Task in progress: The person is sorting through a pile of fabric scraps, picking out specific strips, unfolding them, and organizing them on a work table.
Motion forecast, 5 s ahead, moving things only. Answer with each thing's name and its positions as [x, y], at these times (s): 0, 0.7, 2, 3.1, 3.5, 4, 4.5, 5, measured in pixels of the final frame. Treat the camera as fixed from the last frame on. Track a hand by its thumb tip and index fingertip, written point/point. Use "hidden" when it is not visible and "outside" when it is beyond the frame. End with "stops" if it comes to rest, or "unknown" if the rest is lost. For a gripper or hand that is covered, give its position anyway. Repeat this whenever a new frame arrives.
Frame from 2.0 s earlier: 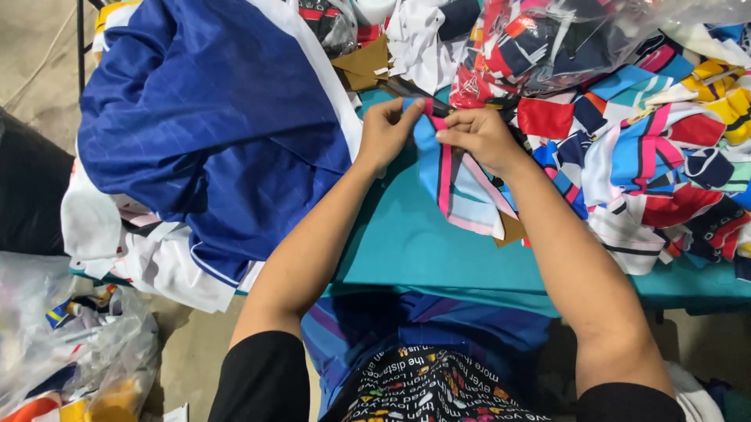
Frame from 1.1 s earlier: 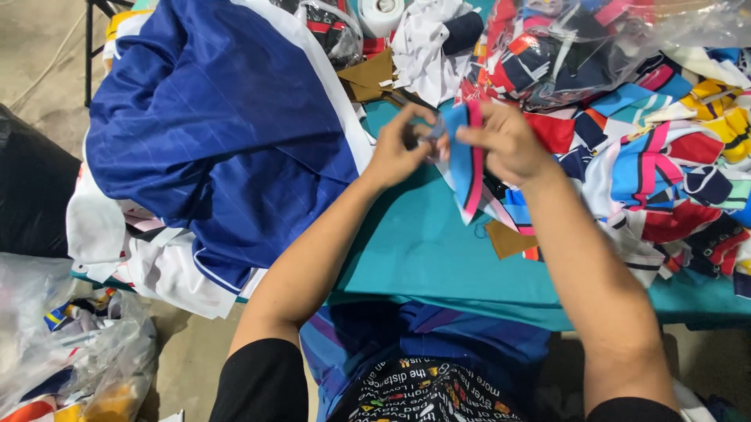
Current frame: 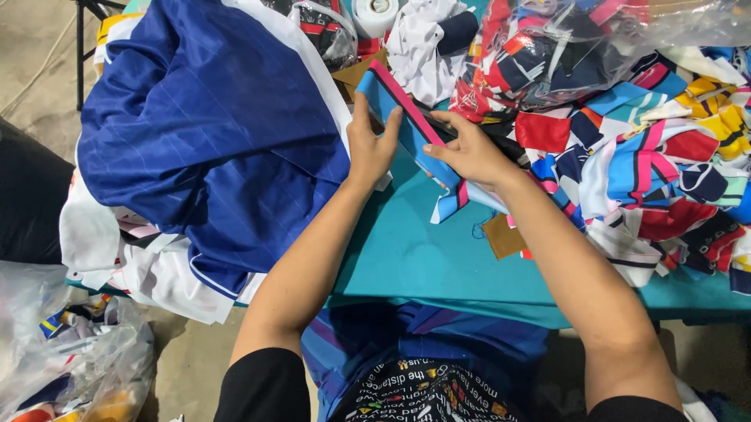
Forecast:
blue fabric strip with pink and black stripes: [417, 136] [398, 132] [455, 164] [433, 135] [434, 133] [441, 149] [442, 136] [439, 158]
left hand: [395, 111]/[370, 91] [339, 98]/[328, 83] [447, 157]/[447, 153] [394, 114]/[389, 128] [393, 108]/[390, 109] [412, 142]/[418, 140] [434, 141]/[432, 138] [451, 157]/[447, 133]
right hand: [426, 147]/[429, 112] [449, 163]/[460, 177] [457, 149]/[456, 163] [488, 142]/[482, 138] [479, 141]/[474, 137] [493, 119]/[488, 123] [489, 119]/[484, 117] [455, 144]/[451, 143]

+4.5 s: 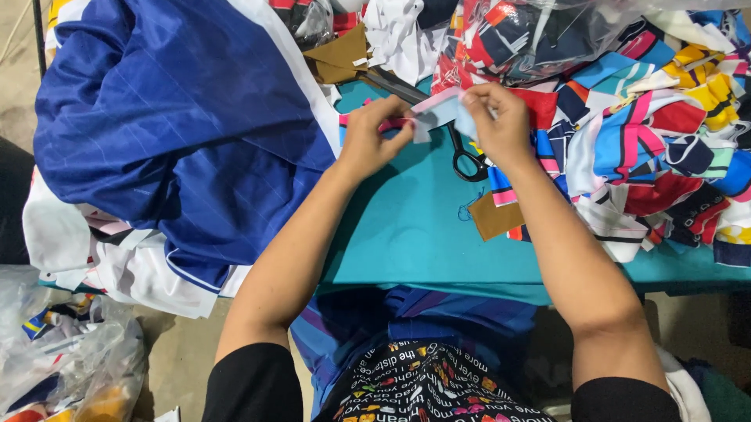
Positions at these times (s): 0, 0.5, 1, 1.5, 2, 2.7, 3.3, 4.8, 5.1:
blue fabric strip with pink and black stripes: [422, 117] [420, 141] [425, 130] [424, 119] [425, 138] [425, 128] [426, 132] [436, 131] [446, 131]
left hand: [414, 123]/[411, 120] [432, 139]/[426, 114] [420, 129]/[418, 128] [404, 111]/[411, 103] [425, 144]/[437, 116] [428, 130]/[424, 109] [427, 133]/[430, 113] [430, 133]/[434, 120] [445, 142]/[457, 133]
right hand: [470, 97]/[466, 96] [436, 125]/[431, 124] [442, 128]/[443, 111] [456, 102]/[459, 99] [439, 126]/[439, 119] [440, 123]/[436, 117] [437, 123]/[433, 129] [449, 110]/[448, 109] [482, 99]/[475, 97]

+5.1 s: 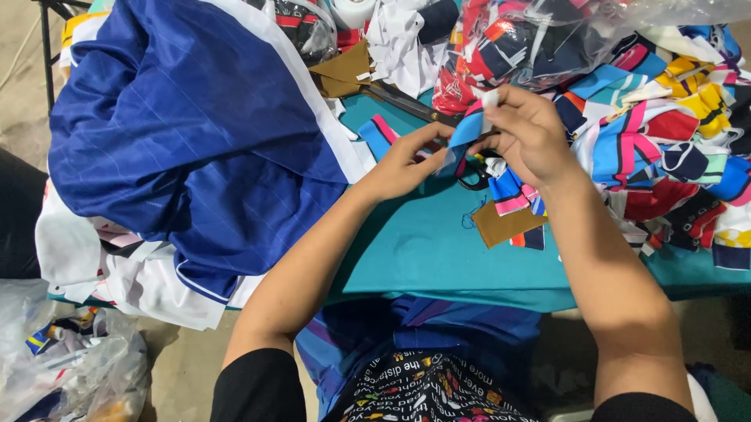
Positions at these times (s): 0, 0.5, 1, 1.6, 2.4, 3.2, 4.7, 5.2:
blue fabric strip with pink and black stripes: [452, 141] [496, 147] [454, 167] [479, 130] [510, 126] [459, 142] [464, 143] [465, 154]
left hand: [450, 150]/[462, 142] [395, 178]/[363, 184] [327, 187]/[320, 200] [349, 143]/[338, 147] [389, 137]/[372, 133] [341, 156]/[336, 158] [352, 146]/[351, 157] [353, 151]/[350, 160]
right hand: [486, 109]/[480, 108] [617, 103]/[615, 104] [584, 128]/[589, 126] [617, 108]/[626, 108] [642, 112]/[646, 111] [585, 120]/[589, 117] [584, 115]/[593, 104] [584, 123]/[590, 116]

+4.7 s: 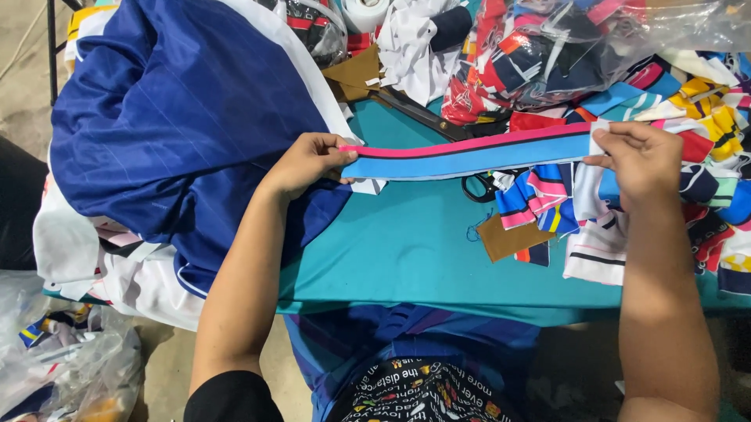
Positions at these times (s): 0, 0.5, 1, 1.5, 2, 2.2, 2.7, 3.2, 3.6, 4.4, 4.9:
blue fabric strip with pink and black stripes: [472, 156] [473, 167] [435, 174] [383, 180] [374, 183] [402, 178] [413, 178] [423, 165] [421, 165] [397, 175] [417, 134]
left hand: [359, 155]/[357, 166] [359, 160]/[356, 169] [362, 162]/[363, 168] [356, 156]/[362, 164] [363, 166]/[362, 169] [363, 177]/[360, 175] [379, 179]/[381, 171] [410, 152]/[414, 154] [399, 145]/[405, 137] [343, 159]/[348, 152] [373, 132]/[383, 116]
right hand: [595, 133]/[604, 122] [594, 141]/[600, 134] [465, 134]/[469, 127] [365, 161]/[368, 154] [361, 173]/[348, 156] [413, 166]/[395, 128] [451, 176]/[431, 136] [424, 175]/[418, 155] [426, 167]/[425, 171] [426, 174]/[424, 175] [454, 135]/[457, 130]

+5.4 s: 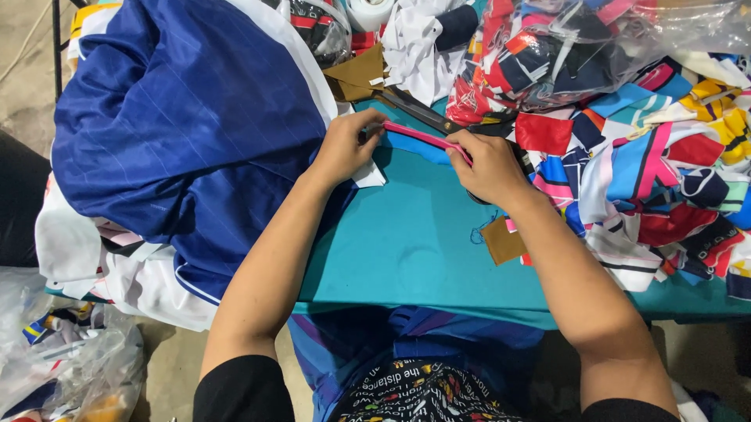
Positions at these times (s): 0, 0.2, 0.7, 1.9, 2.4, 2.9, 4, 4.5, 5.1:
blue fabric strip with pink and black stripes: [420, 143] [418, 141] [416, 144] [417, 131] [420, 127] [422, 152] [416, 150] [415, 143] [428, 155]
left hand: [381, 136]/[390, 123] [380, 132]/[387, 120] [375, 135]/[384, 124] [370, 117]/[371, 111] [364, 114]/[366, 111] [392, 133]/[394, 127] [424, 156]/[417, 144] [412, 139]/[411, 135] [411, 142]/[416, 133]
right hand: [451, 150]/[446, 144] [449, 148]/[443, 144] [448, 155]/[448, 151] [458, 145]/[454, 142] [466, 126]/[467, 124] [445, 144]/[448, 138] [447, 142]/[421, 143] [441, 145]/[425, 132] [429, 158]/[429, 159]

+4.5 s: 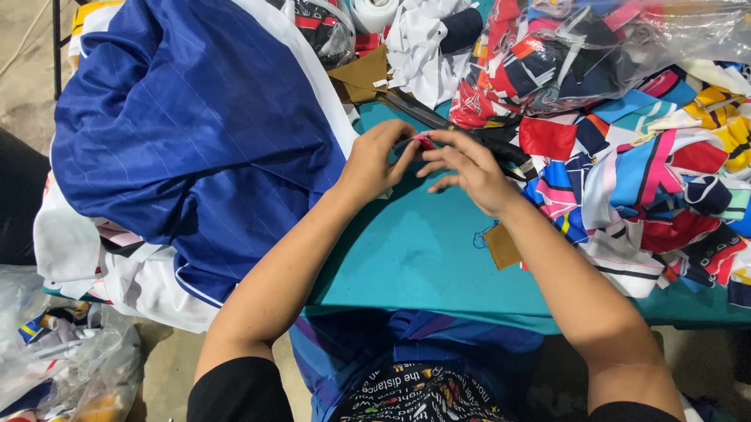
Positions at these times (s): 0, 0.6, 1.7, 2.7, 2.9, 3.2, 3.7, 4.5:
blue fabric strip with pink and black stripes: [419, 145] [432, 158] stops
left hand: [416, 142]/[415, 138] [415, 145]/[420, 136] [421, 168]/[429, 152] [423, 162]/[429, 154] [422, 162]/[436, 148] [417, 163]/[425, 158] [423, 167]/[432, 161] [421, 164]/[424, 165]
right hand: [445, 149]/[429, 135] [433, 162]/[432, 163] [438, 165]/[434, 153] [448, 160]/[443, 155] [439, 168]/[437, 159] [443, 164]/[439, 160] [451, 154]/[446, 148] [443, 157]/[434, 153]

